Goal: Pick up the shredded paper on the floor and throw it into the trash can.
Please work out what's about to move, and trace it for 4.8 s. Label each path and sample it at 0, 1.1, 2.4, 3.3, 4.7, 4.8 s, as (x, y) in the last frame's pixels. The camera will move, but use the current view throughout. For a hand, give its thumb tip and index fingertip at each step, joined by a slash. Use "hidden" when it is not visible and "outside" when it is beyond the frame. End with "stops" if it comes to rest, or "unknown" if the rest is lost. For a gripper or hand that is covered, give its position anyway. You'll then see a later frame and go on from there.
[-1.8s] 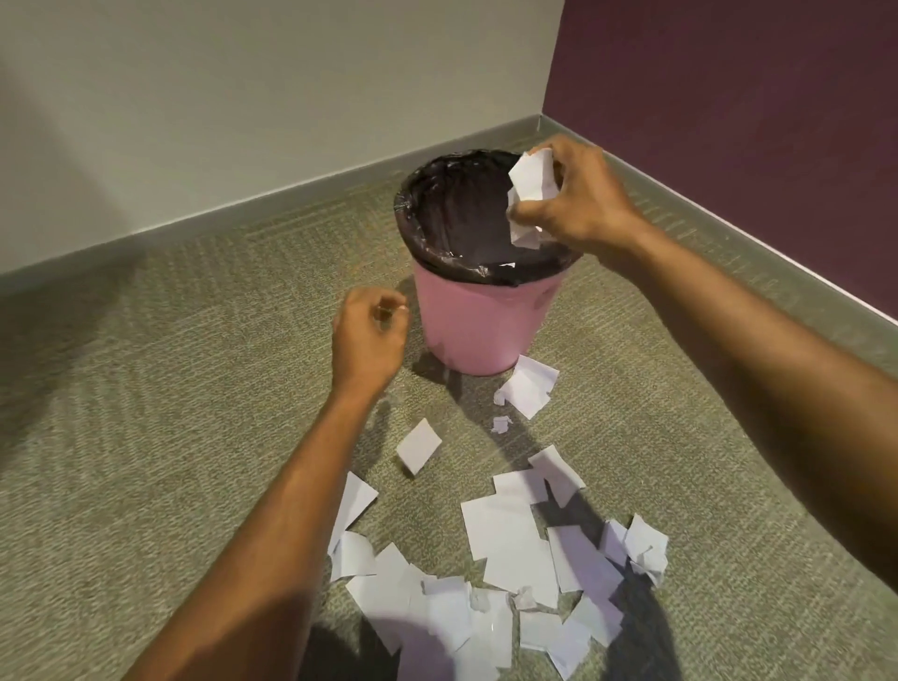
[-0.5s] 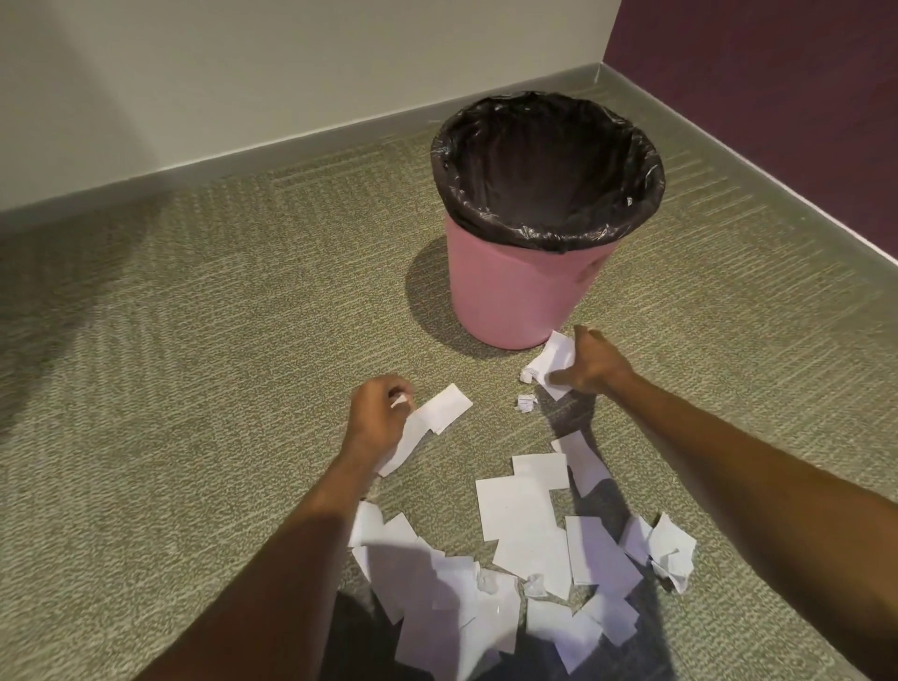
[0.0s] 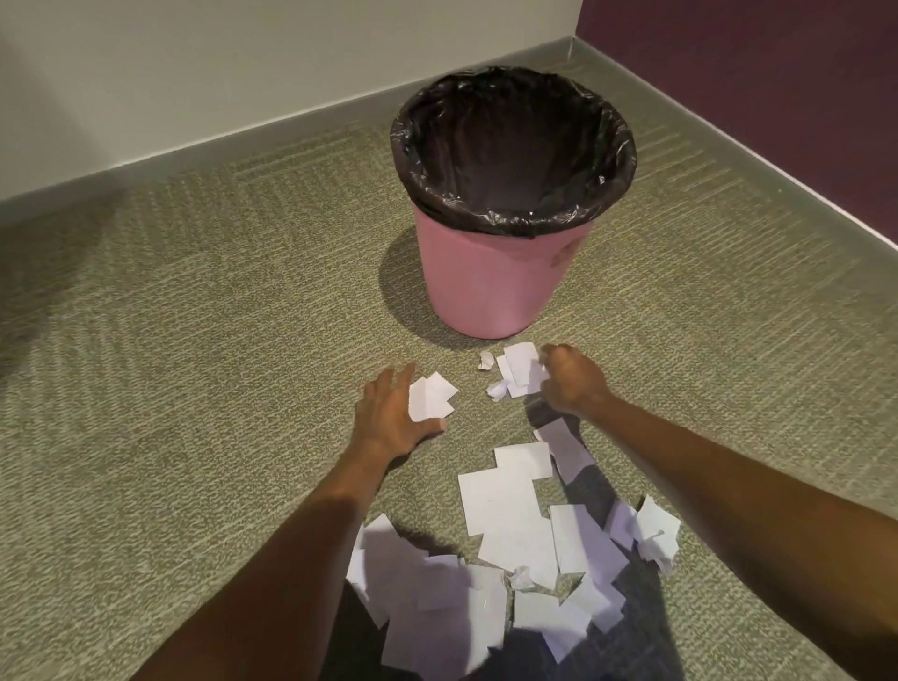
pair of white paper slips: (431, 397) (457, 352) hidden hidden hidden hidden
small white paper square: hidden (518, 377) (518, 377) (526, 375) (528, 375) (546, 359)
pair of white paper slips: (543, 455) (543, 455) (543, 455) (543, 455) (504, 468) (509, 459)
left hand: (445, 422)/(409, 368) (450, 363)/(445, 346) (441, 366)/(440, 342) (536, 409)/(527, 361) (511, 384)/(514, 383) (533, 373)/(528, 377)
right hand: (551, 380)/(547, 360) (541, 392)/(534, 374) (547, 189)/(545, 127) (528, 478)/(551, 425) (516, 473)/(518, 461) (516, 463)/(528, 458)

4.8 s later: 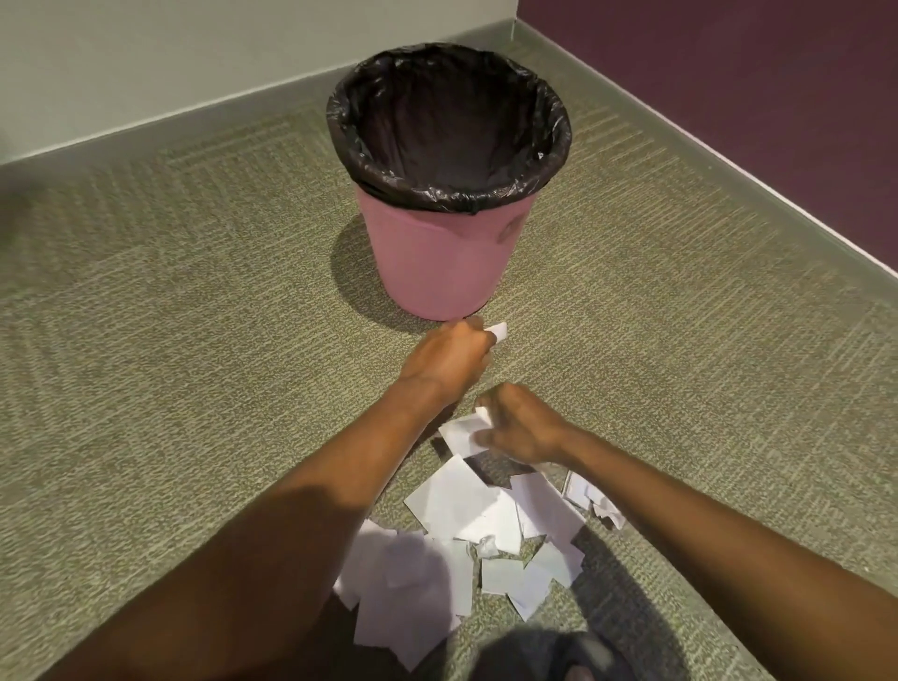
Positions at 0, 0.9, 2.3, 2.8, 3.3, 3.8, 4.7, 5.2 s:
pair of white paper slips: (467, 433) (542, 106) hidden hidden hidden hidden hidden hidden
bunch of large white paper pieces: (508, 514) (508, 514) (538, 509) (553, 518) (554, 516) (545, 516) (375, 44) hidden
crumpled white paper scraps: (595, 500) (595, 500) (588, 490) (580, 487) (574, 472) (578, 431) (498, 39) hidden
white rectangular paper piece: hidden hidden hidden hidden hidden hidden (355, 150) (359, 183)
left hand: (485, 348)/(482, 352) (384, 133)/(393, 113) (562, 560)/(546, 473) (544, 527)/(562, 479) (546, 525)/(556, 477) (540, 518)/(531, 502) (390, 59)/(363, 56) (408, 67)/(377, 85)
right hand: (475, 436)/(487, 430) (533, 124)/(544, 103) (576, 527)/(581, 459) (586, 513)/(572, 477) (578, 491)/(577, 482) (591, 443)/(589, 461) (510, 68)/(495, 74) (492, 58)/(474, 83)

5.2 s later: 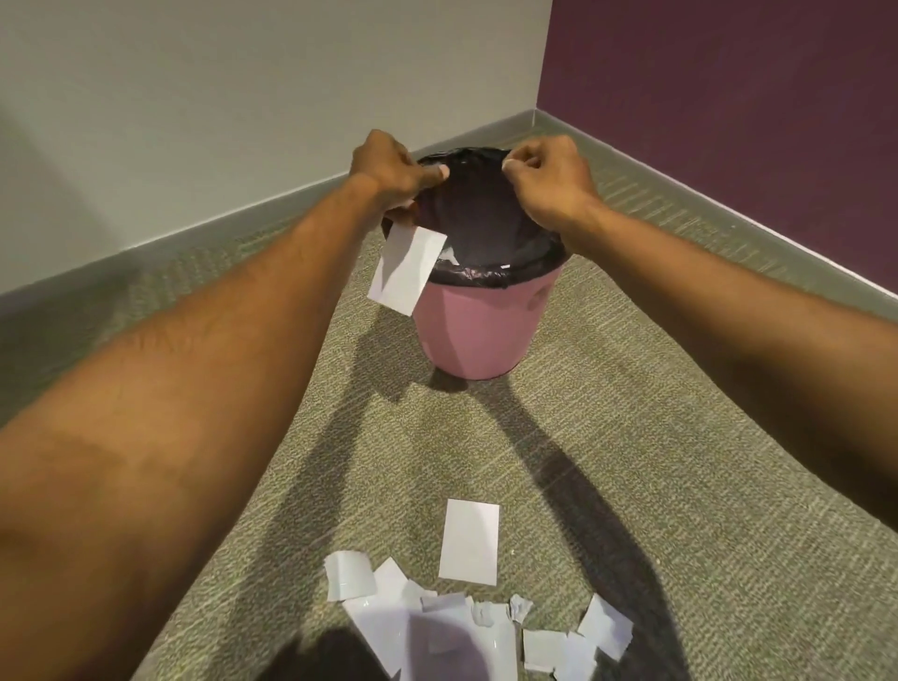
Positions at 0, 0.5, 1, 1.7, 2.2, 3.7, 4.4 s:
stack of white paper pieces: (373, 593) (373, 593) (405, 602) (417, 597) (389, 481) hidden hidden
white rectangular paper piece: (407, 268) (444, 453) (439, 453) (441, 466) (469, 534) (534, 230) hidden
white rectangular paper piece: (470, 542) (470, 542) (470, 542) (470, 542) (472, 559) (522, 276) hidden
left hand: (447, 173)/(420, 186) (370, 350)/(368, 373) (435, 636)/(404, 520) (398, 582)/(405, 551) (362, 481)/(364, 461) (417, 213)/(413, 229) (425, 457)/(416, 435)
right hand: (516, 164)/(502, 184) (519, 380)/(514, 387) (457, 523)/(444, 430) (465, 490)/(462, 453) (480, 530)/(483, 501) (566, 241)/(568, 236) (523, 282)/(512, 276)

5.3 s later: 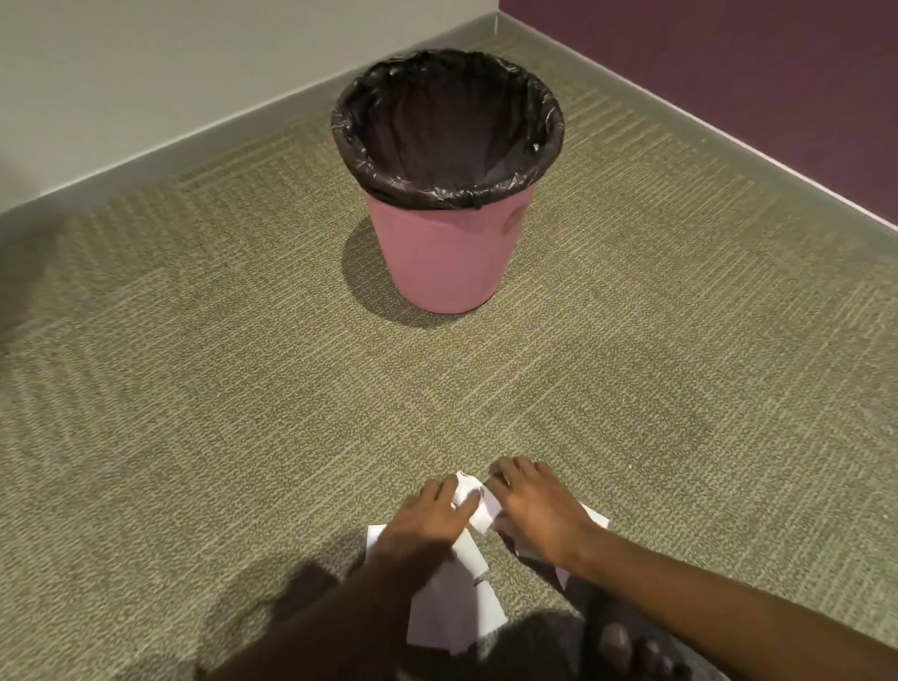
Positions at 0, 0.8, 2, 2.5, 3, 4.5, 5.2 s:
pile of white paper scraps: (452, 569) (436, 557) (452, 511) (467, 514) (469, 515) (454, 115) hidden
left hand: (447, 544)/(467, 502) (424, 482)/(425, 457) (416, 496)/(431, 475) (464, 523)/(452, 446) (446, 490)/(441, 463) (439, 72)/(436, 79) (494, 452)/(491, 388)
right hand: (496, 513)/(491, 477) (457, 606)/(456, 562) (485, 495)/(481, 458) (491, 506)/(481, 465) (495, 472)/(480, 462) (522, 104)/(509, 101) (545, 398)/(541, 376)

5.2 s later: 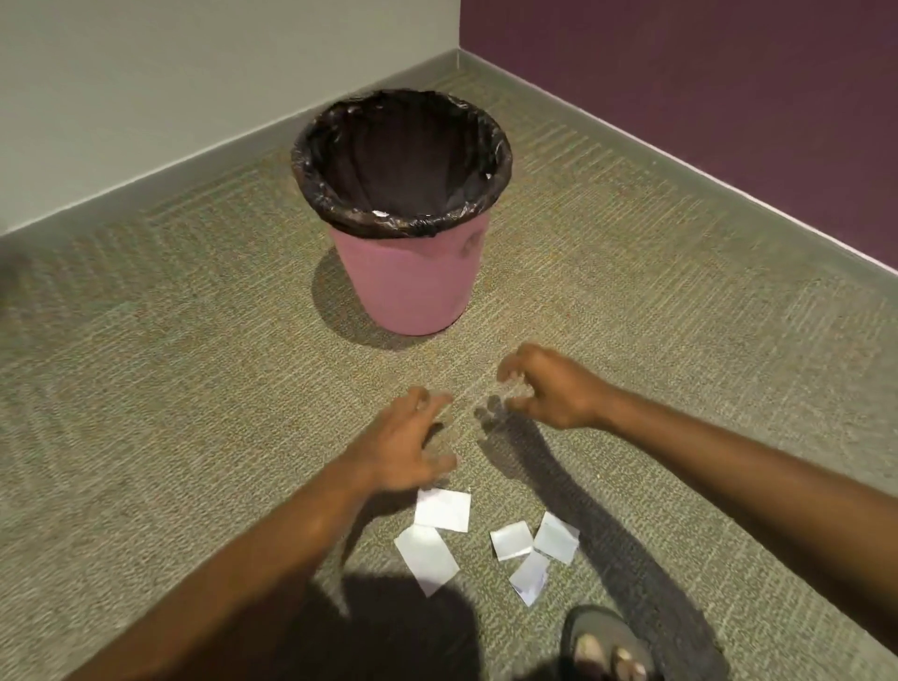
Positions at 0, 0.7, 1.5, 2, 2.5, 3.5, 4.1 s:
two white paper pieces: (435, 534) (444, 539) (449, 544) (448, 514) (348, 133) hidden hidden
small white paper scraps: (521, 559) (513, 568) (503, 548) (492, 465) (459, 122) hidden hidden
left hand: (460, 470)/(457, 406) (385, 589)/(434, 533) (424, 550)/(448, 521) (437, 515)/(447, 511) (342, 160)/(343, 144) (433, 400)/(438, 400) (436, 479)/(441, 462)
right hand: (508, 414)/(503, 393) (528, 574)/(497, 520) (511, 543)/(499, 535) (494, 461)/(483, 454) (455, 137)/(456, 125) (523, 455)/(537, 448) (554, 518)/(549, 523)

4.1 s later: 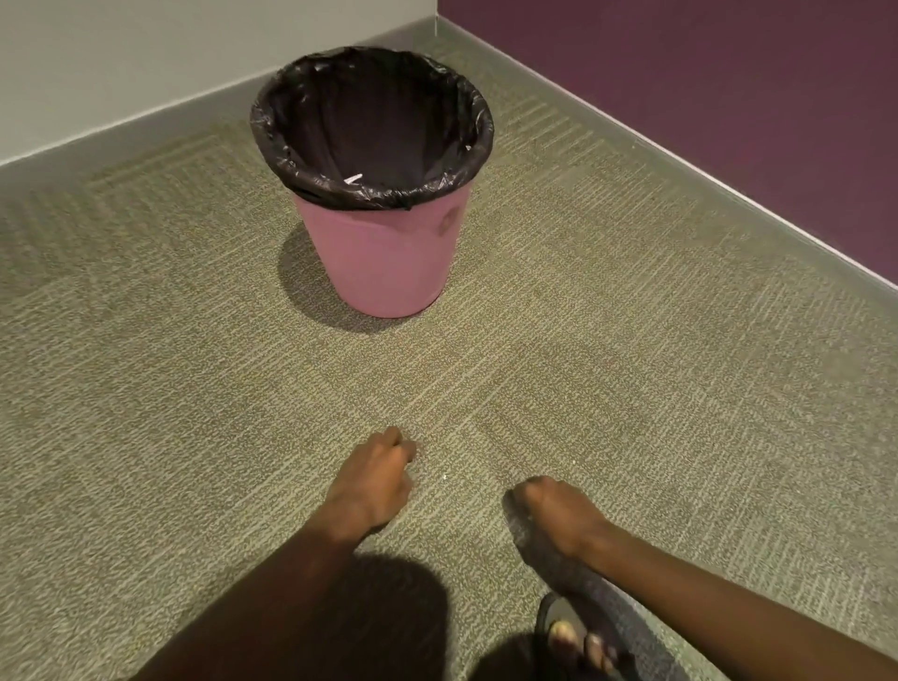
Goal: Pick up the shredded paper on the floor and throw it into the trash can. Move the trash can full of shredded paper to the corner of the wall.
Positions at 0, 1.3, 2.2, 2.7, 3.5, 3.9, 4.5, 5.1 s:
pink trash can with black liner: (377, 183) (377, 183) (383, 184) (378, 127) hidden hidden hidden hidden
left hand: (410, 467)/(415, 449) (240, 133)/(256, 180) (265, 139)/(273, 135) (221, 101)/(222, 92) unknown
right hand: (530, 504)/(524, 509) (487, 126)/(496, 129) (477, 128)/(481, 154) (503, 63)/(510, 110) unknown

